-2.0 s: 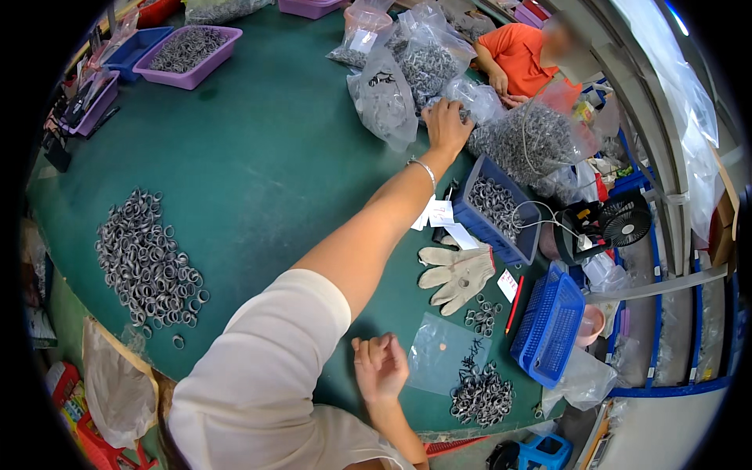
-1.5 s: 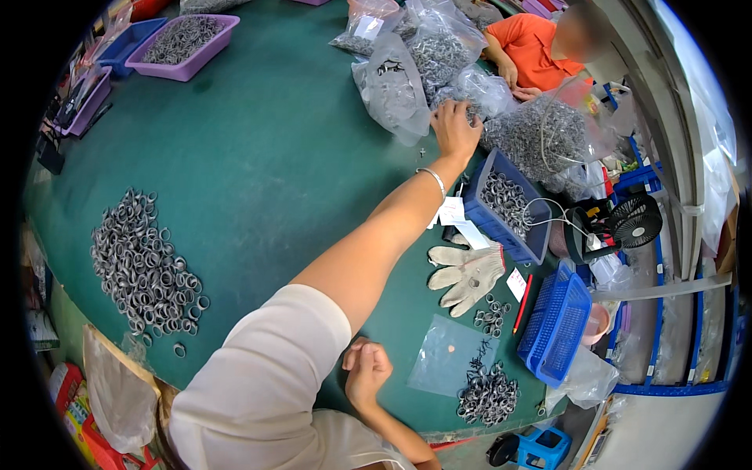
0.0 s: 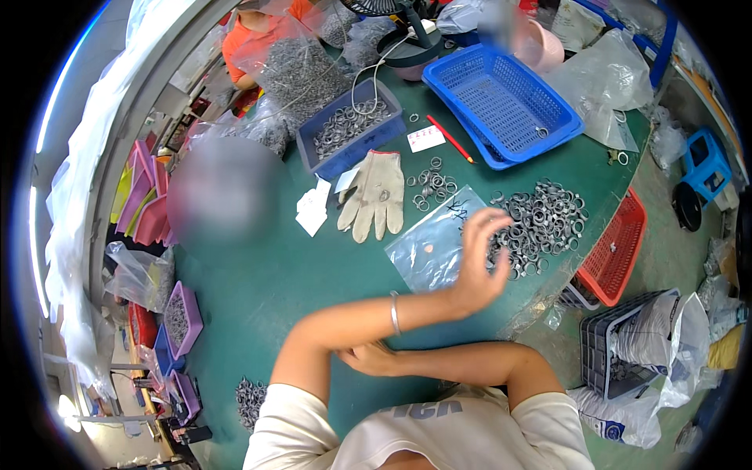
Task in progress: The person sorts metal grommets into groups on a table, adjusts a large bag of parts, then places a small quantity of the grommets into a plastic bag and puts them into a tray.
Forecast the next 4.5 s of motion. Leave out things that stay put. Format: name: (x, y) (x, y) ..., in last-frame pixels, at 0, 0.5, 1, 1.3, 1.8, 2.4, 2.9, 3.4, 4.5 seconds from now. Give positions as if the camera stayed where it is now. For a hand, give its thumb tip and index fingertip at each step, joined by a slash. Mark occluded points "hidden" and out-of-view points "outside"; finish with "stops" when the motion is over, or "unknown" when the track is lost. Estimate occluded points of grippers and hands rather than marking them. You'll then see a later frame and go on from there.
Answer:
left hand: (504, 254)/(508, 226) (469, 397)/(428, 442) (312, 416)/(238, 449) (272, 416)/(196, 437) (199, 420)/(136, 433) (195, 437)/(197, 462) (200, 431)/(200, 451) (208, 432)/(206, 447) (213, 437)/(215, 450)
right hand: (337, 350)/(335, 345) (336, 362)/(325, 327) (336, 363)/(327, 330) (339, 369)/(333, 331) (344, 357)/(335, 320) (355, 349)/(338, 334) (355, 349)/(338, 342) (355, 347)/(341, 344) (362, 344)/(352, 341)

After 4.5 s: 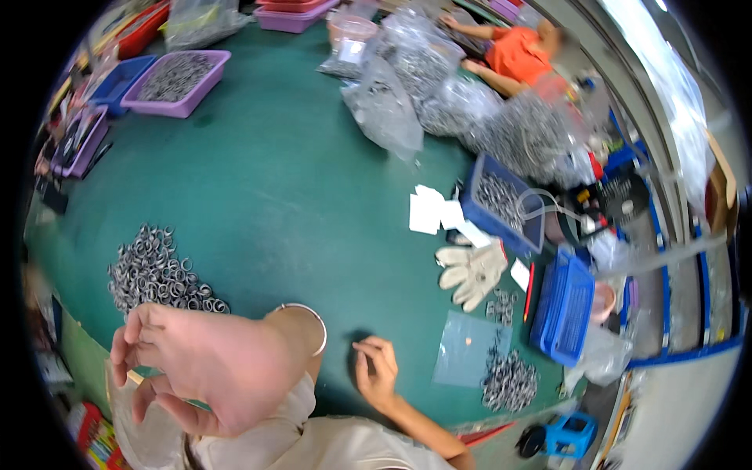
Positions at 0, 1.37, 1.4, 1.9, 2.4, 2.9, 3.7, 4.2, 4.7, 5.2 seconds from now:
purple plastic basket tray: hidden hidden hidden hidden (501, 33) (470, 77) (367, 287) (383, 312) stops
bunch of metal grommets: (510, 381) (510, 381) (510, 381) (510, 381) (510, 381) (510, 381) (510, 381) (509, 371) (508, 370) (515, 366)
left hand: (162, 400)/(144, 417) (248, 410)/(191, 468) (293, 351)/(244, 402) (431, 123)/(414, 98) (493, 72)/(434, 57) (443, 85)/(427, 74) (290, 287)/(297, 253) (493, 395)/(511, 356) (500, 388)/(516, 355) (512, 377)/(521, 354)
right hand: (362, 354)/(360, 346) (525, 364)/(535, 360) (525, 364)/(535, 361) (527, 371)/(535, 366) (523, 371)/(532, 367) (518, 372)/(531, 369) (532, 372)/(540, 367) (539, 371)/(537, 362) (526, 370)/(528, 361) (524, 368)/(527, 359)

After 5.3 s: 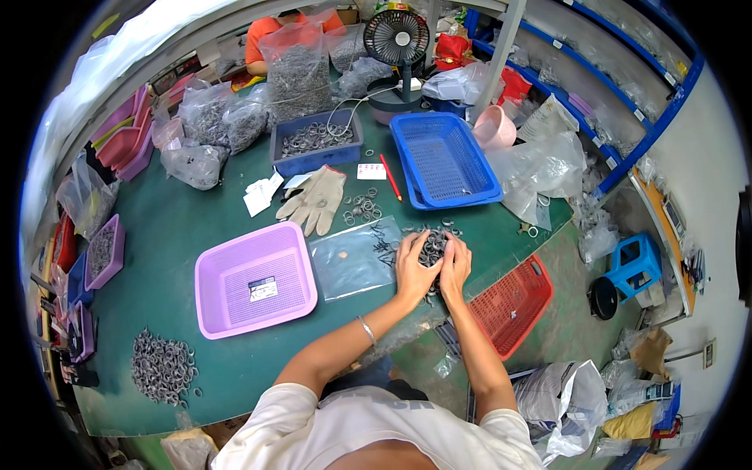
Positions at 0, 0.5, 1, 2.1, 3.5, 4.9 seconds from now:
bunch of metal grommets: (432, 248) (436, 248) (441, 248) (455, 238) (261, 287) (261, 287)
left hand: (440, 258)/(426, 232) (445, 255)/(437, 230) (453, 256)/(453, 239) (463, 245)/(464, 234) (314, 283)/(314, 263) (391, 291)/(393, 280)
right hand: (447, 243)/(446, 233) (449, 242)/(448, 236) (459, 245)/(452, 240) (470, 238)/(461, 237) (390, 259)/(389, 248) (416, 268)/(426, 239)

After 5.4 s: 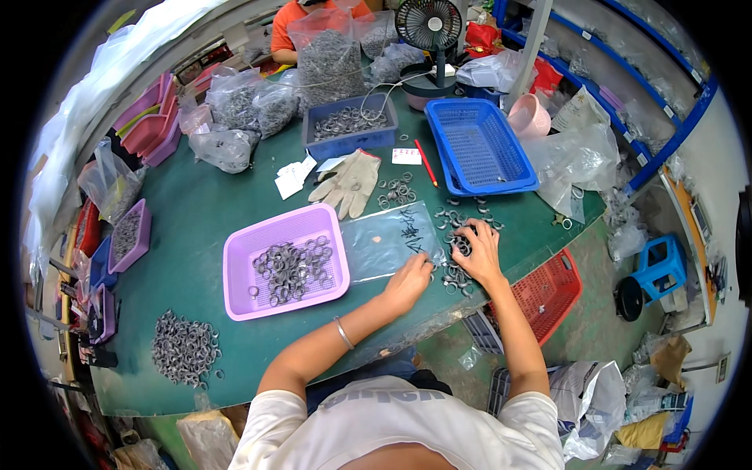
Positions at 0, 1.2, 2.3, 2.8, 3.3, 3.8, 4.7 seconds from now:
handful of metal grommets: (462, 246) (454, 248) (460, 252) (460, 252) (472, 258) (471, 257) (482, 285)
left hand: (428, 278)/(429, 268) (344, 241)/(345, 234) (291, 288)/(284, 276) (444, 223)/(444, 201) (457, 247)/(471, 238) (463, 267)/(465, 238) (497, 316)/(511, 301)
right hand: (455, 250)/(459, 232) (468, 230)/(466, 223) (301, 265)/(301, 246) (487, 216)/(490, 207) (489, 233)/(490, 218) (473, 277)/(475, 235) (480, 292)/(484, 275)

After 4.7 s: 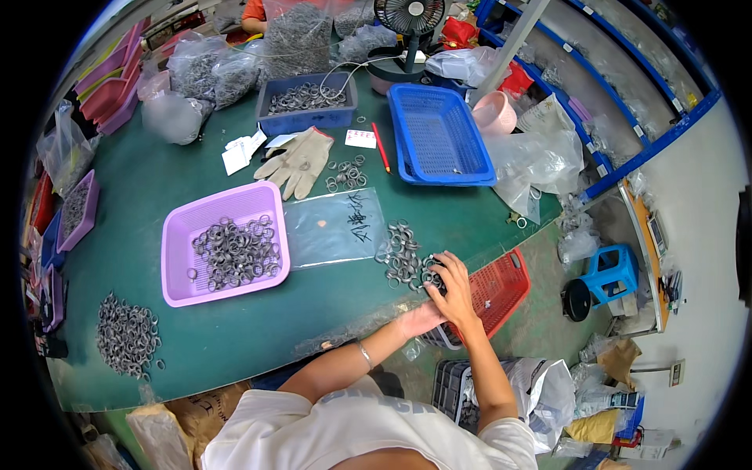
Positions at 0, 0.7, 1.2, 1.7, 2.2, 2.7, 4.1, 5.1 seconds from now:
handful of metal grommets: (432, 278) (431, 316) (413, 322) (410, 342) (221, 251) hidden hidden hidden
small handful of metal grommets: (401, 251) (401, 251) (401, 251) (401, 251) (403, 246) (399, 259) (399, 308) (412, 318)
left hand: (444, 310)/(459, 296) (433, 299)/(449, 292) (419, 302)/(433, 298) (420, 321)/(430, 320) (220, 230)/(229, 220) (377, 344)/(387, 339) (399, 308)/(413, 302) (401, 310)/(417, 301)
right hand: (429, 285)/(434, 268) (431, 327)/(432, 318) (413, 312)/(413, 298) (434, 331)/(429, 327) (394, 274)/(411, 227) (394, 264)/(394, 245) (390, 296)/(395, 277) (378, 268)/(387, 249)

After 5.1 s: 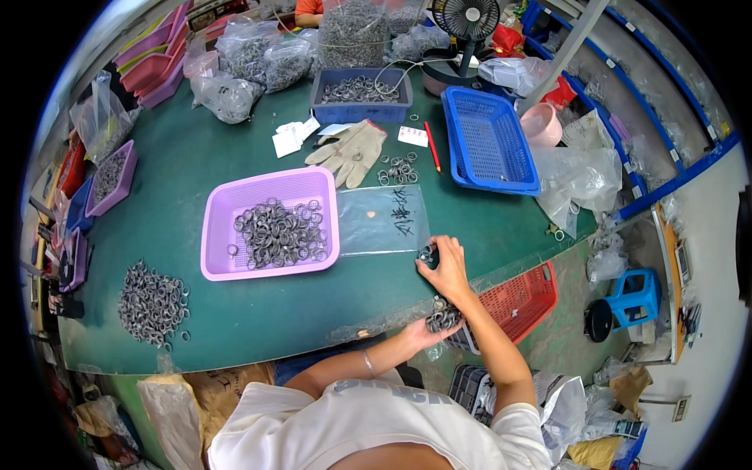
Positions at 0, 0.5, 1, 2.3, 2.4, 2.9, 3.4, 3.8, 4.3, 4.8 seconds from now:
purple plastic basket tray: (270, 223) (270, 223) (270, 223) (285, 228) (281, 216) (270, 92) (284, 35) (295, 40) stops
bunch of metal grommets: (280, 233) (280, 233) (280, 233) (278, 231) (272, 218) (261, 89) (285, 38) (294, 42) stops
small handful of metal grommets: (443, 316) (434, 321) (440, 342) hidden hidden hidden hidden hidden hidden hidden
left hand: (435, 307)/(451, 300) (434, 306)/(447, 301) (446, 320)/(461, 319) (229, 253)/(222, 230) (220, 243)/(215, 220) (201, 199)/(200, 191) (237, 228)/(230, 217) stops
right hand: (419, 264)/(430, 245) (439, 306)/(440, 297) (431, 342)/(440, 335) (351, 238)/(353, 238) (352, 230)/(350, 229) (313, 99)/(314, 102) (309, 47)/(306, 52) (312, 51)/(308, 56) stops

